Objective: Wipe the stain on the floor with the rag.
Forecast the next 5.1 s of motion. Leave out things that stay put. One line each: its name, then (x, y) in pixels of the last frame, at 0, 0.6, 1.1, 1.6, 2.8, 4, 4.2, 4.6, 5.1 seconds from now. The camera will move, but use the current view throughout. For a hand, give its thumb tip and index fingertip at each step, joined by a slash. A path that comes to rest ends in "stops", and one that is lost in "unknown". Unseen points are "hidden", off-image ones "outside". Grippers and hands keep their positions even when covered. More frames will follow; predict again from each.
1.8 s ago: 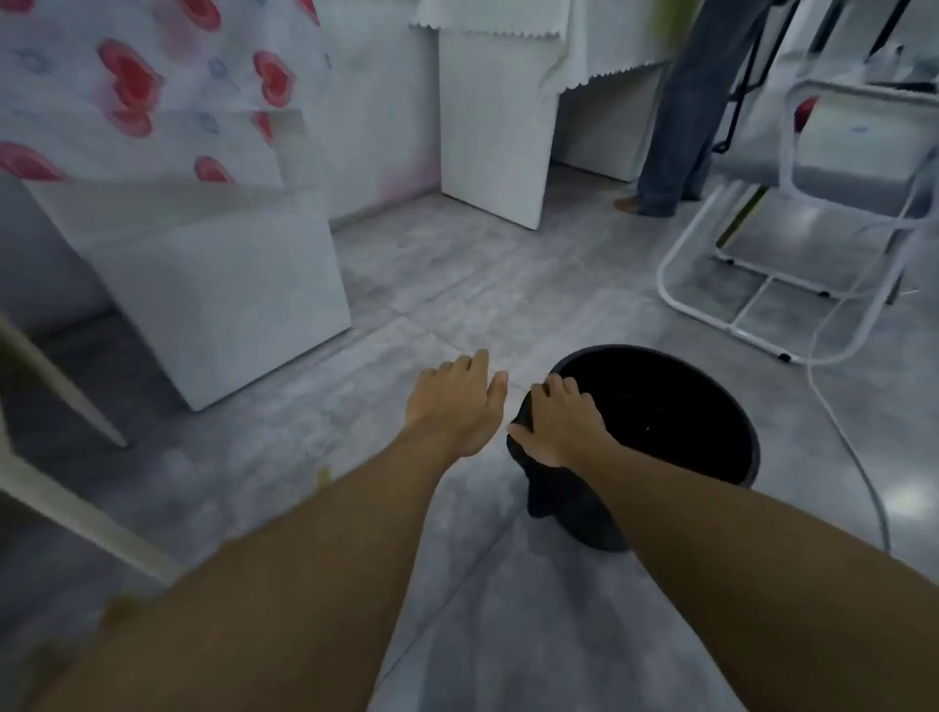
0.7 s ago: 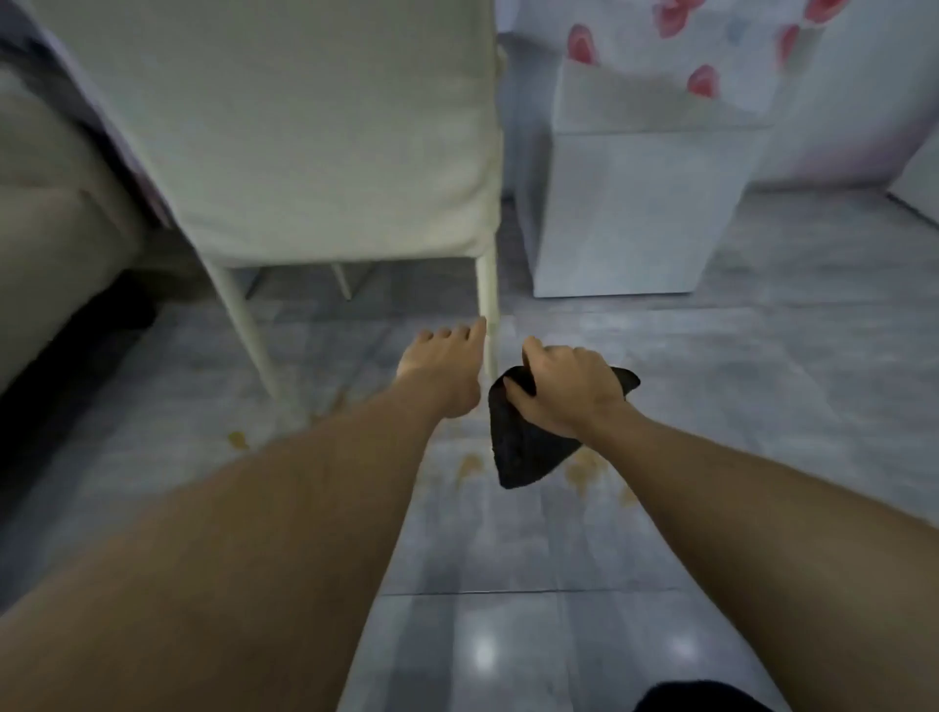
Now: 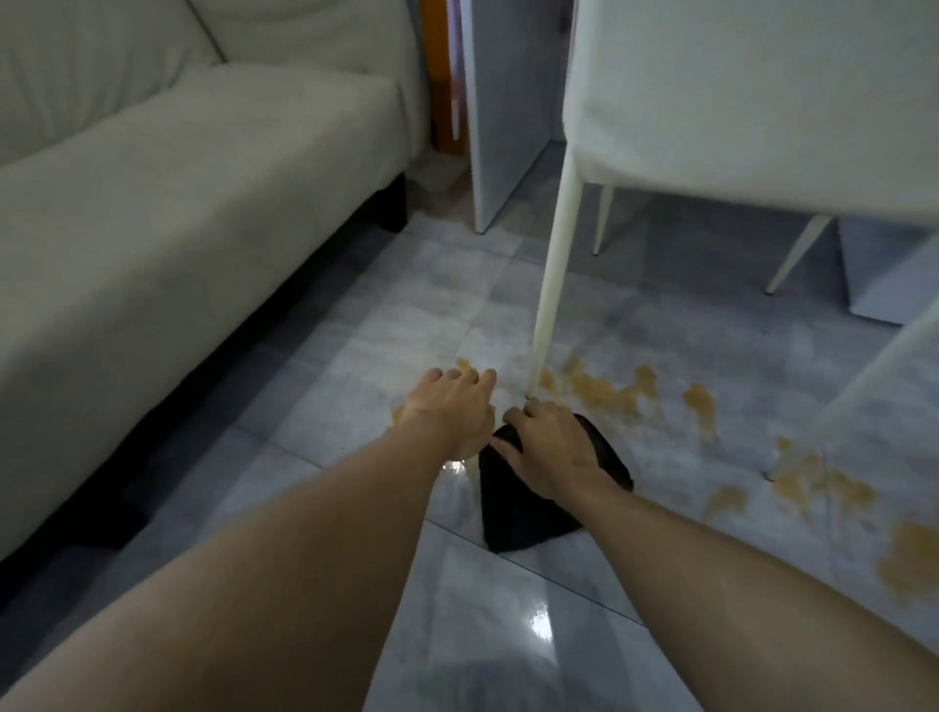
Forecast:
dark cleaning rag: (540, 492) (542, 467) (489, 461) (480, 445) (445, 418) (596, 449) (624, 449) (608, 396) (608, 378)
left hand: (490, 403)/(484, 377) (475, 423)/(472, 391) (406, 437)/(377, 416) (404, 436)/(368, 415) (404, 431)/(374, 412) (529, 418)/(528, 406) (537, 422)/(524, 403) (528, 415)/(522, 401) (527, 415)/(522, 402)
right hand: (494, 436)/(511, 421) (478, 451)/(499, 424) (433, 464)/(465, 421) (427, 450)/(465, 405) (394, 428)/(415, 388) (541, 440)/(563, 405) (575, 440)/(597, 406) (559, 389)/(585, 363) (565, 373)/(578, 352)

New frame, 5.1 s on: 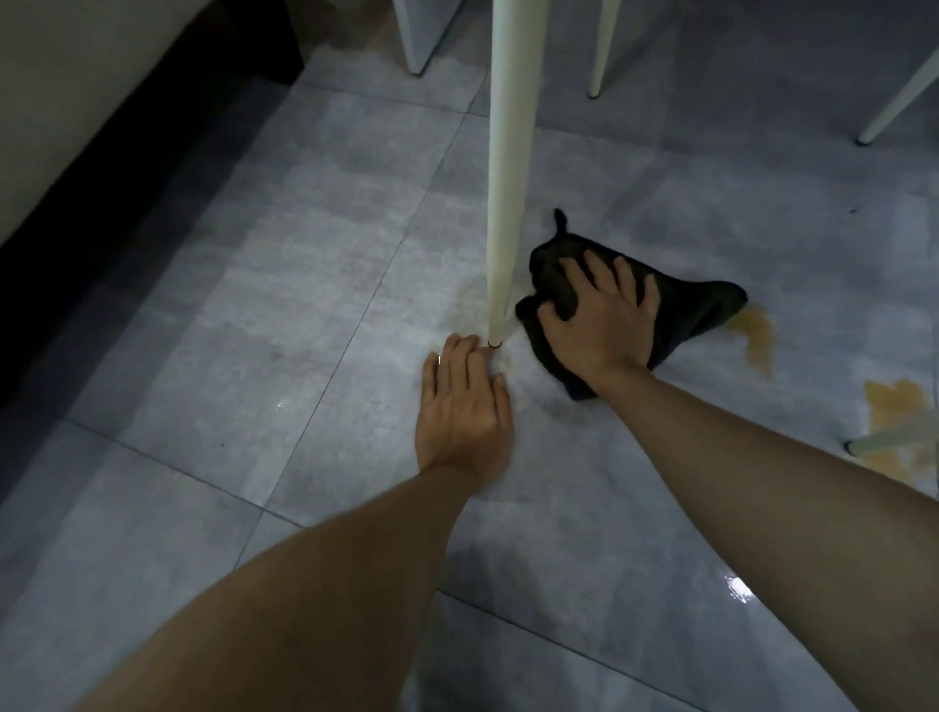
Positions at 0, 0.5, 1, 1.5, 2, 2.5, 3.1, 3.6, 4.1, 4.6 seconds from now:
dark cleaning rag: (613, 305) (608, 356) (659, 402) (715, 398) (710, 348) (688, 424) (640, 567) (584, 594) (694, 583) (847, 571)
left hand: (491, 375)/(484, 352) (489, 388)/(485, 354) (537, 401)/(531, 368) (608, 378)/(603, 344) (600, 383)/(601, 342) (577, 389)/(596, 355) (445, 466)/(456, 417) (408, 480)/(412, 434) (534, 498)/(531, 445) (700, 517)/(708, 458)
right hand: (548, 302)/(567, 265) (538, 352)/(556, 313) (578, 394)/(609, 344) (630, 383)/(671, 337) (629, 335)/(664, 292) (609, 421)/(632, 370) (555, 584)/(568, 506) (501, 626)/(515, 541) (599, 583)/(627, 508) (740, 534)/(778, 474)

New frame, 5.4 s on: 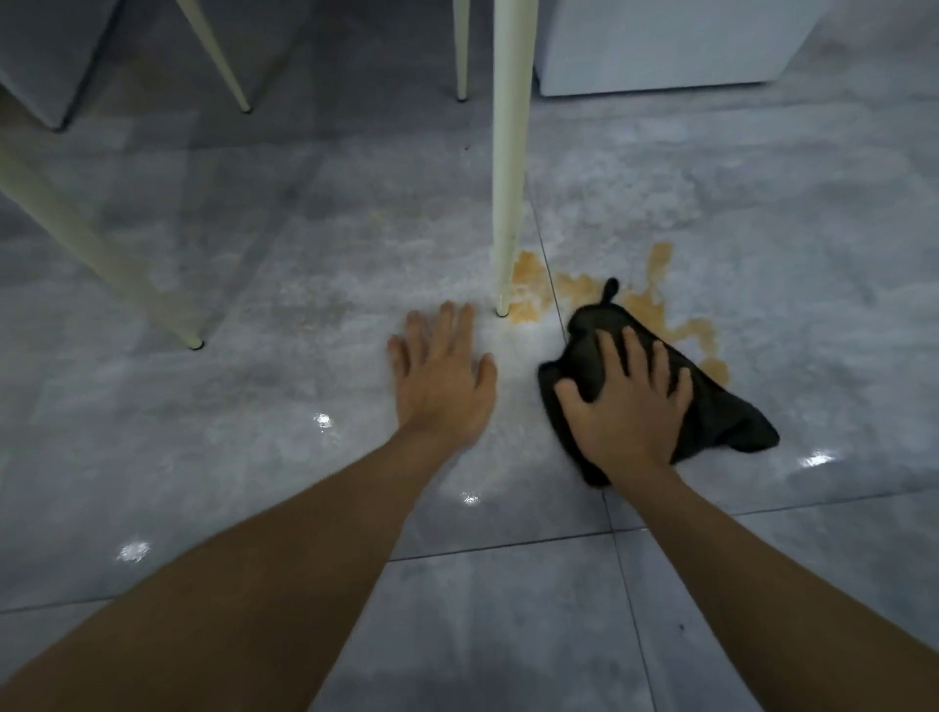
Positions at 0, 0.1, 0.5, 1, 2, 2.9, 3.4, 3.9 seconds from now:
dark cleaning rag: (640, 393) (604, 378) (608, 290) (570, 265) (647, 337) (697, 277) (661, 328) (728, 455)
left hand: (488, 353)/(463, 306) (505, 347)/(475, 304) (504, 348)/(475, 302) (505, 348)/(474, 303) (498, 345)/(486, 320) (584, 330)/(578, 287) (572, 332)/(570, 298) (606, 397)/(597, 361)
right hand: (564, 379)/(600, 338) (535, 373)/(564, 329) (538, 278)/(573, 248) (507, 263)/(508, 230) (576, 319)/(599, 282) (630, 249)/(665, 228) (592, 309)/(616, 275) (646, 444)/(668, 391)

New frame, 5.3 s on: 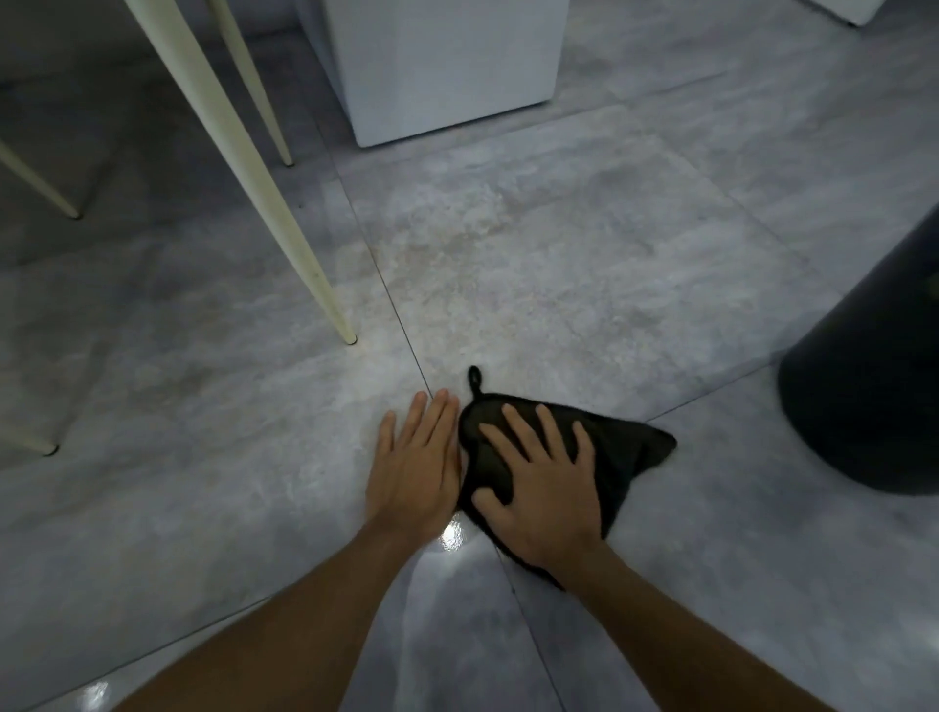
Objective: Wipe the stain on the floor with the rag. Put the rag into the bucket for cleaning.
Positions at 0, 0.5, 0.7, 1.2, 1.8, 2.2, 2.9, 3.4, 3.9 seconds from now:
dark cleaning rag: (552, 473) (458, 471) (497, 445) (371, 455) (264, 604) (335, 583) (708, 347) outside (893, 280)
left hand: (452, 437)/(450, 395) (341, 431)/(332, 395) (319, 439)/(302, 401) (173, 506)/(160, 470) (241, 508)/(224, 485) (334, 509)/(335, 465) (745, 234)/(743, 242) outside (831, 167)/(848, 120)
right hand: (480, 487)/(486, 427) (386, 499)/(393, 438) (426, 452)/(446, 403) (291, 484)/(319, 423) (283, 537)/(317, 495) (351, 497)/(387, 514) (783, 244)/(792, 279) outside outside

